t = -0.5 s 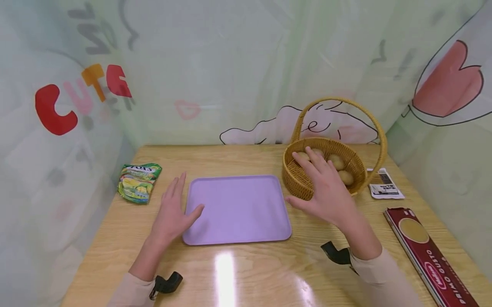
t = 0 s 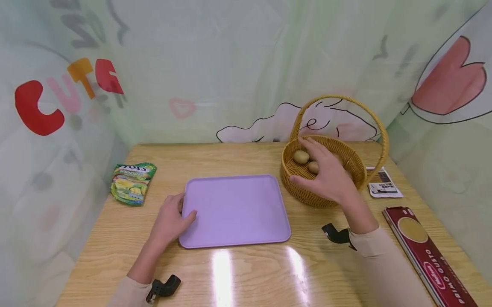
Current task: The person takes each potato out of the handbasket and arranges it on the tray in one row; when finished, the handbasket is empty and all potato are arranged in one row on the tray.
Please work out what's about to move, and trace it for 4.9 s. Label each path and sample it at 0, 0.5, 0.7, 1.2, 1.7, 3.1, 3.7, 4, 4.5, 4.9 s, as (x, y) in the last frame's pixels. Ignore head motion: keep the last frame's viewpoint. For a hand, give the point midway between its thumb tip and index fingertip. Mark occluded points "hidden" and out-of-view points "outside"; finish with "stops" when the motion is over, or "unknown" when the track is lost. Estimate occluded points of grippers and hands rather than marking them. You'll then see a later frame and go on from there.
light yellow-brown potato: (301, 157) (301, 157) (301, 157) (301, 157) (301, 157) (297, 161) (301, 150) (298, 149) (287, 151) (273, 159)
right hand: (306, 159) (309, 141) (309, 138) (312, 139) (311, 144) (306, 159) (310, 150) (308, 149) (296, 151) (282, 159)

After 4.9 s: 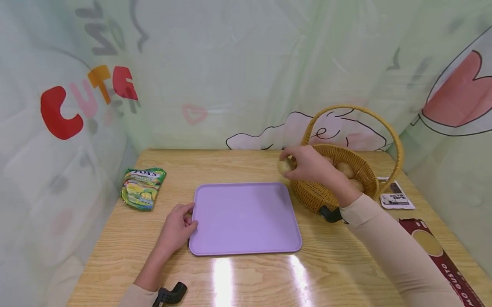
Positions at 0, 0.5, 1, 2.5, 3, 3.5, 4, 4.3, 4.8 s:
light yellow-brown potato: (285, 166) (265, 173) (244, 180) (207, 191) stops
right hand: (294, 167) (275, 174) (254, 182) (216, 190) (216, 190) (226, 184) (241, 177) (254, 174) (282, 161)

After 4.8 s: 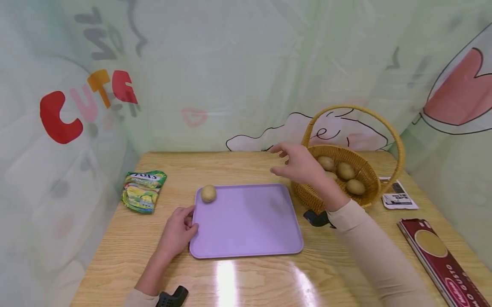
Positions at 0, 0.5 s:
right hand: (282, 162) (306, 152)

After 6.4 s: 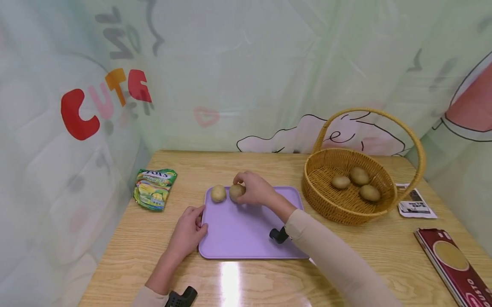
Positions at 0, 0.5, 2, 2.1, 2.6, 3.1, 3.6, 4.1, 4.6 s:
small brown potato: (341, 182) (341, 182) (341, 182) (341, 182) (341, 182) (341, 182) (339, 181) (336, 179) (331, 168)
right hand: (247, 192) (251, 193) (327, 162) (332, 161) (345, 160) (346, 174) (343, 179) (342, 178) (338, 167)

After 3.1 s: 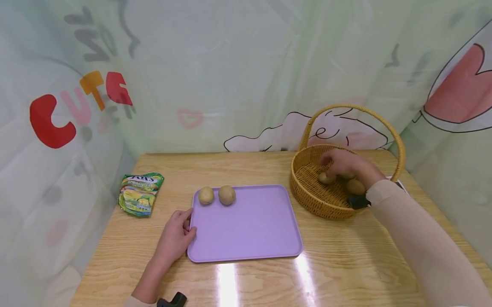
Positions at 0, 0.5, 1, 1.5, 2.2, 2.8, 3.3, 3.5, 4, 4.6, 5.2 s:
small brown potato: (326, 177) (325, 177) (322, 176) (317, 165) (295, 163) (267, 177) (250, 186) (247, 191) (244, 192) stops
right hand: (332, 170) (329, 175) (328, 174) (324, 164) (303, 162) (275, 175) (259, 184) (257, 187) (254, 188) (268, 179) (295, 167)

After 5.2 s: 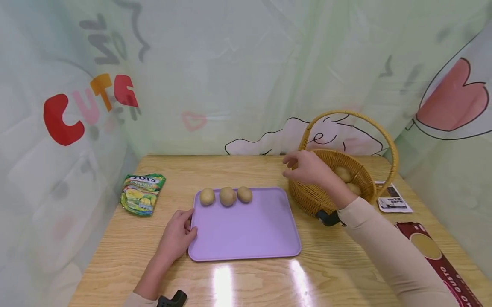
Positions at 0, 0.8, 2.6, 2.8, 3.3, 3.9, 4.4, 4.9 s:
oval brown potato: (342, 174) (342, 174) (335, 177) (332, 171) (316, 160) (293, 166) (273, 184) (264, 194)
right hand: (294, 169) (325, 154) (343, 175) (340, 169) (325, 158) (300, 167) (282, 183) (272, 191)

